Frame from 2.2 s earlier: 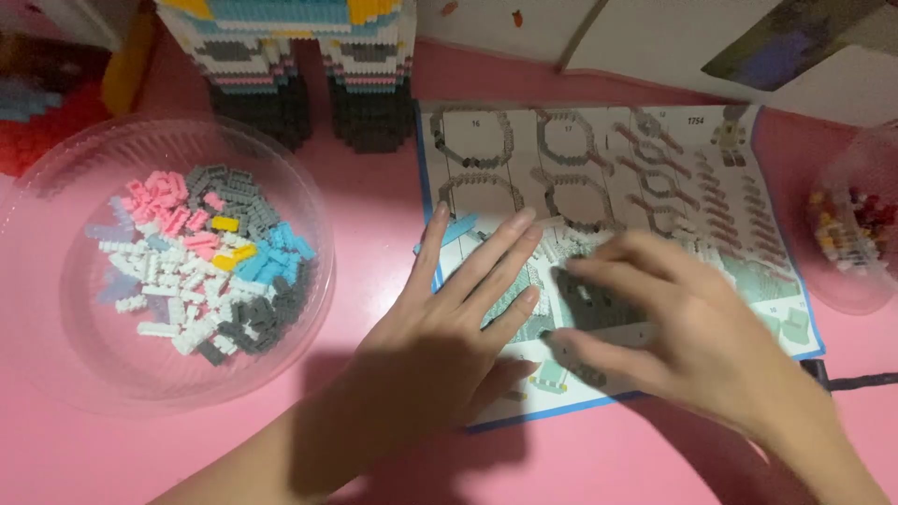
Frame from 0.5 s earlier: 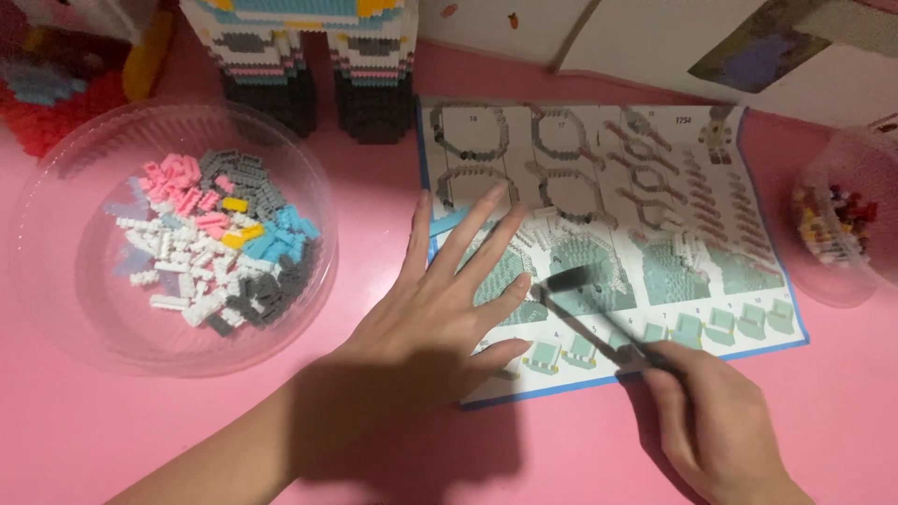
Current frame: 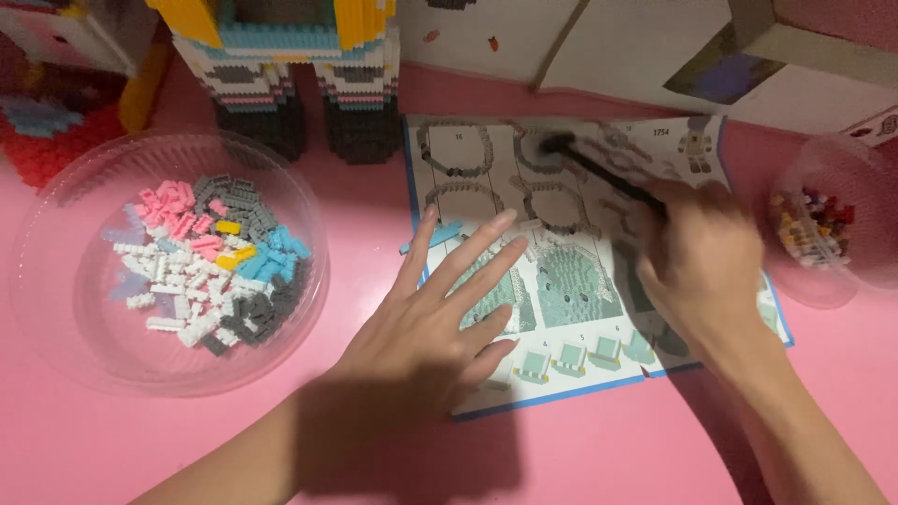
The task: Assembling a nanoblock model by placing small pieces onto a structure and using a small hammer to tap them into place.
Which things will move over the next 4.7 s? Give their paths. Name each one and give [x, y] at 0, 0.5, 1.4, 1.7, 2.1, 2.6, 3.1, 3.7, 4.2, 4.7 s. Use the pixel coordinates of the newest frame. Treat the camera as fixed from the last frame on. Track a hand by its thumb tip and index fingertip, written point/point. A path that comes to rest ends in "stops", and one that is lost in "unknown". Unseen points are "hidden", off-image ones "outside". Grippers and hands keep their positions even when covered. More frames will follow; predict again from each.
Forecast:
small black hammer: [609, 175] [588, 194] stops
small white nanoblock: hidden hidden [543, 327] [542, 335] [532, 342] [524, 338] [522, 340] [531, 346] [533, 344] [527, 339]
left hand: [516, 334]/[488, 327] [504, 322]/[479, 327] [504, 328]/[488, 326] [494, 338]/[492, 313] [506, 323]/[526, 255] [504, 317]/[522, 257] [501, 317]/[521, 258] [503, 319]/[520, 257] [494, 312]/[509, 268] [502, 322]/[477, 331]
right hand: [650, 212]/[652, 209] [528, 227]/[524, 214] [526, 353]/[533, 315] [545, 370]/[534, 314] [533, 362]/[521, 322] [524, 359]/[515, 320] [524, 359]/[515, 322] [530, 378]/[522, 313] [520, 373]/[548, 331] [524, 359]/[532, 319]

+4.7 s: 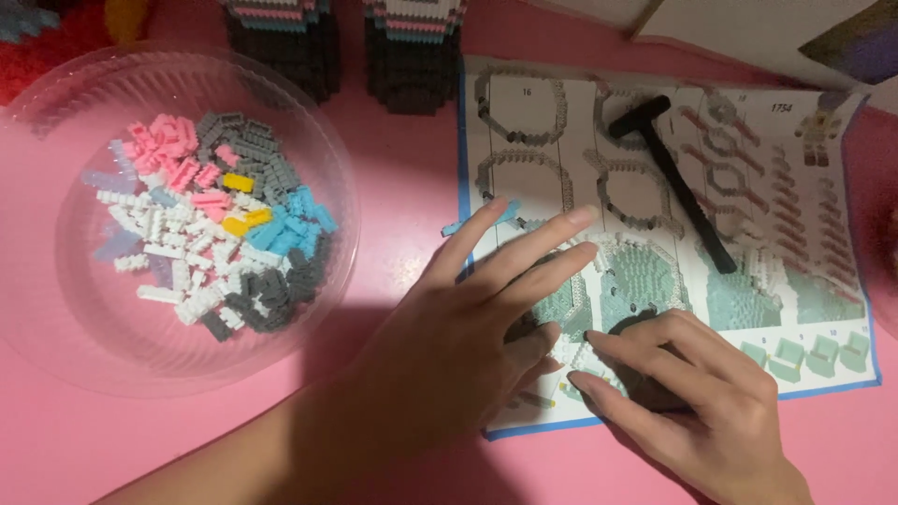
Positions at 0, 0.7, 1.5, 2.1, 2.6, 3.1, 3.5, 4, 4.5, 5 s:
white nanoblock assembly: hidden [558, 354] [559, 355] [565, 354] [565, 342] [556, 334] stops
small white nanoblock: hidden hidden hidden hidden hidden hidden [592, 299] [592, 333] [567, 346] hidden
left hand: [560, 341]/[525, 345] [556, 341]/[551, 332] [553, 339]/[558, 317] [551, 339]/[557, 294] [549, 333]/[517, 353] [539, 340]/[515, 344] [538, 344]/[511, 345] [547, 342]/[507, 349] [549, 320]/[574, 250] [539, 324]/[578, 242]
right hand: [573, 378]/[592, 336] [575, 376]/[576, 335] [573, 382]/[573, 341] [603, 454]/[629, 371] [721, 395]/[726, 433] [596, 293]/[622, 259] [602, 313]/[605, 309] [587, 365]/[592, 321] [576, 368]/[560, 332] [593, 303]/[596, 287]

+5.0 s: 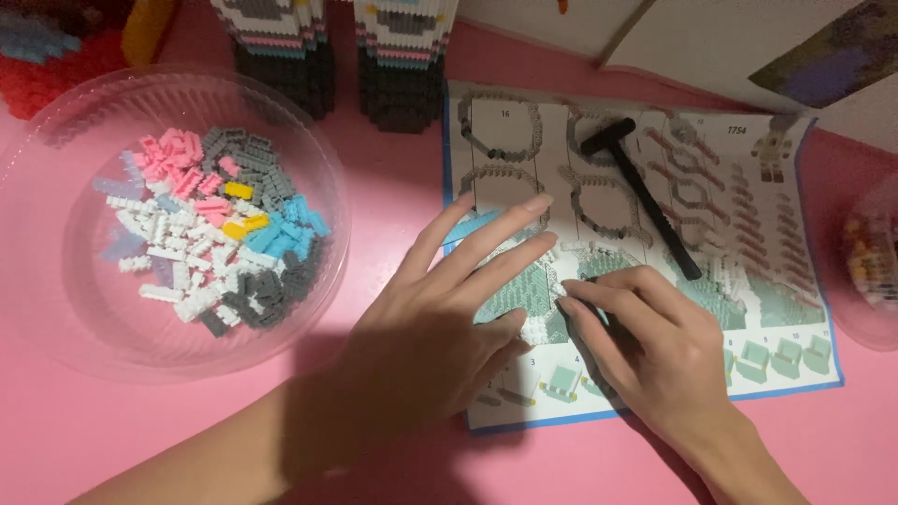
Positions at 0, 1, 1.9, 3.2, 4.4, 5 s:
small white nanoblock: [560, 290] [576, 335] [560, 332] [551, 333] hidden hidden
left hand: [517, 322]/[550, 245] [526, 336]/[499, 342] [526, 332]/[525, 319] [523, 322]/[533, 295] [529, 330]/[501, 360] [521, 339]/[516, 319]
right hand: [569, 306]/[571, 290] [592, 357]/[569, 320] [563, 357]/[559, 314] [556, 354]/[551, 315] [578, 337]/[564, 298] [622, 288]/[630, 276]

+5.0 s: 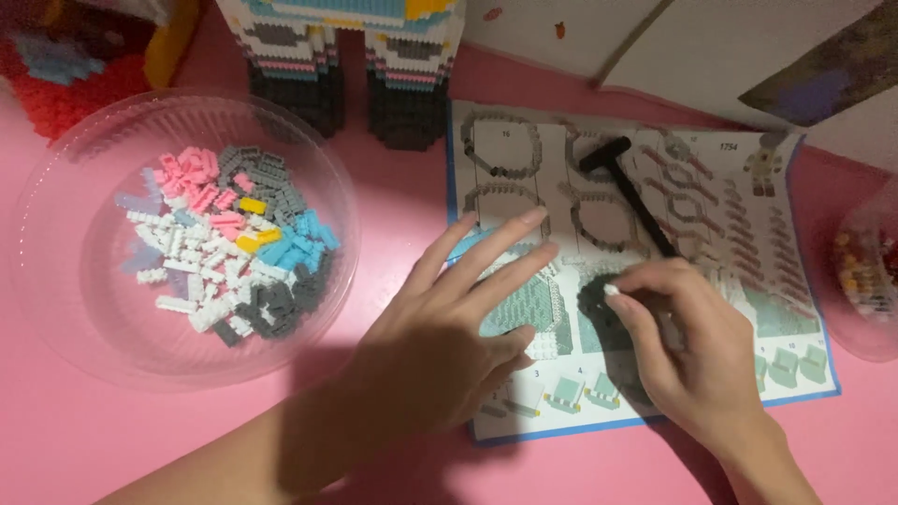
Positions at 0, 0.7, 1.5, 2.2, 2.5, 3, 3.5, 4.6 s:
small white nanoblock: [610, 290] [569, 333] [559, 340] [558, 340] [559, 340] [557, 340] hidden hidden
left hand: [522, 347]/[518, 328] [524, 327]/[550, 263] [530, 327]/[551, 263] [531, 327]/[551, 262] [528, 322]/[546, 264] [527, 324]/[540, 269] [528, 337]/[503, 361] [523, 334]/[546, 264]
right hand: [619, 297]/[627, 286] [576, 343]/[571, 329] [559, 362]/[554, 320] [560, 362]/[554, 324] [561, 361]/[553, 321] [563, 362]/[553, 323] [567, 362]/[554, 322] [592, 354]/[565, 314]

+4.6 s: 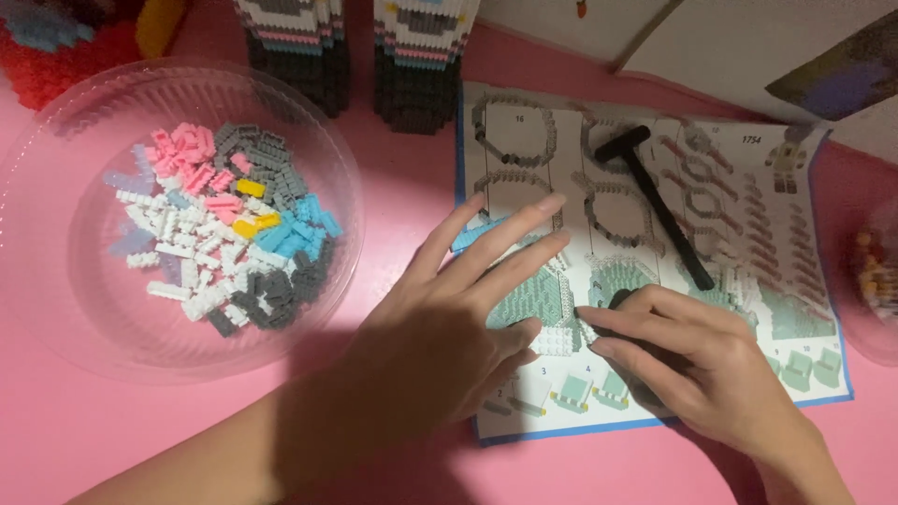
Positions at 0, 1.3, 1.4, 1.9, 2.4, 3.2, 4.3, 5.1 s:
small black hammer: [659, 208] [659, 208] [659, 208] [659, 208] [659, 208] [702, 227] [641, 399] [670, 243]
small white nanoblock: [588, 332] [578, 341] [576, 339] [569, 343] hidden hidden hidden hidden
left hand: [533, 332]/[560, 259] [539, 333]/[533, 315] [535, 325]/[551, 262] [536, 327]/[545, 273] [527, 340]/[507, 356] [532, 356]/[517, 353] [541, 352]/[518, 354] [528, 343]/[491, 367]
right hand: [603, 353]/[576, 310] [573, 363]/[569, 328] [573, 365]/[570, 330] [575, 365]/[571, 327] [677, 279]/[693, 246] [765, 295]/[767, 275] [698, 460]/[661, 454] [693, 307]/[710, 298]

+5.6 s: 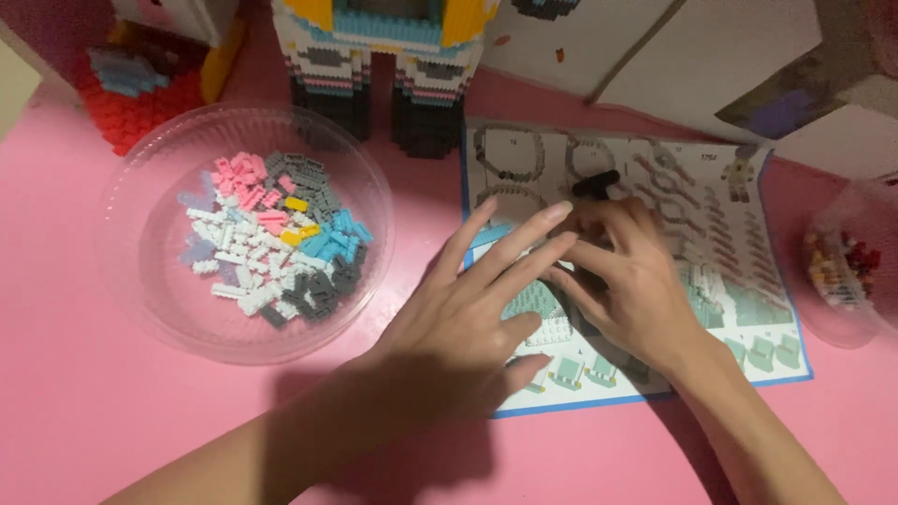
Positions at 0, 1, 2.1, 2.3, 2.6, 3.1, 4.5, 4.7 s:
white nanoblock assembly: [553, 331] [557, 319] [555, 317] [554, 317] stops
small white nanoblock: hidden hidden hidden hidden hidden [592, 301] [581, 320] [576, 319]
left hand: [538, 358]/[509, 335] [536, 315]/[540, 291] [533, 324]/[516, 331] [538, 313]/[526, 322] [541, 312]/[522, 334] [522, 319]/[517, 327] [529, 331]/[517, 325] [530, 329]/[514, 327]
right hand: [551, 265]/[555, 247] [590, 350]/[577, 316] [578, 342]/[572, 306] [574, 340]/[572, 308] [584, 334]/[570, 302] [601, 306]/[596, 295] [582, 339]/[582, 310] [578, 339]/[577, 307]

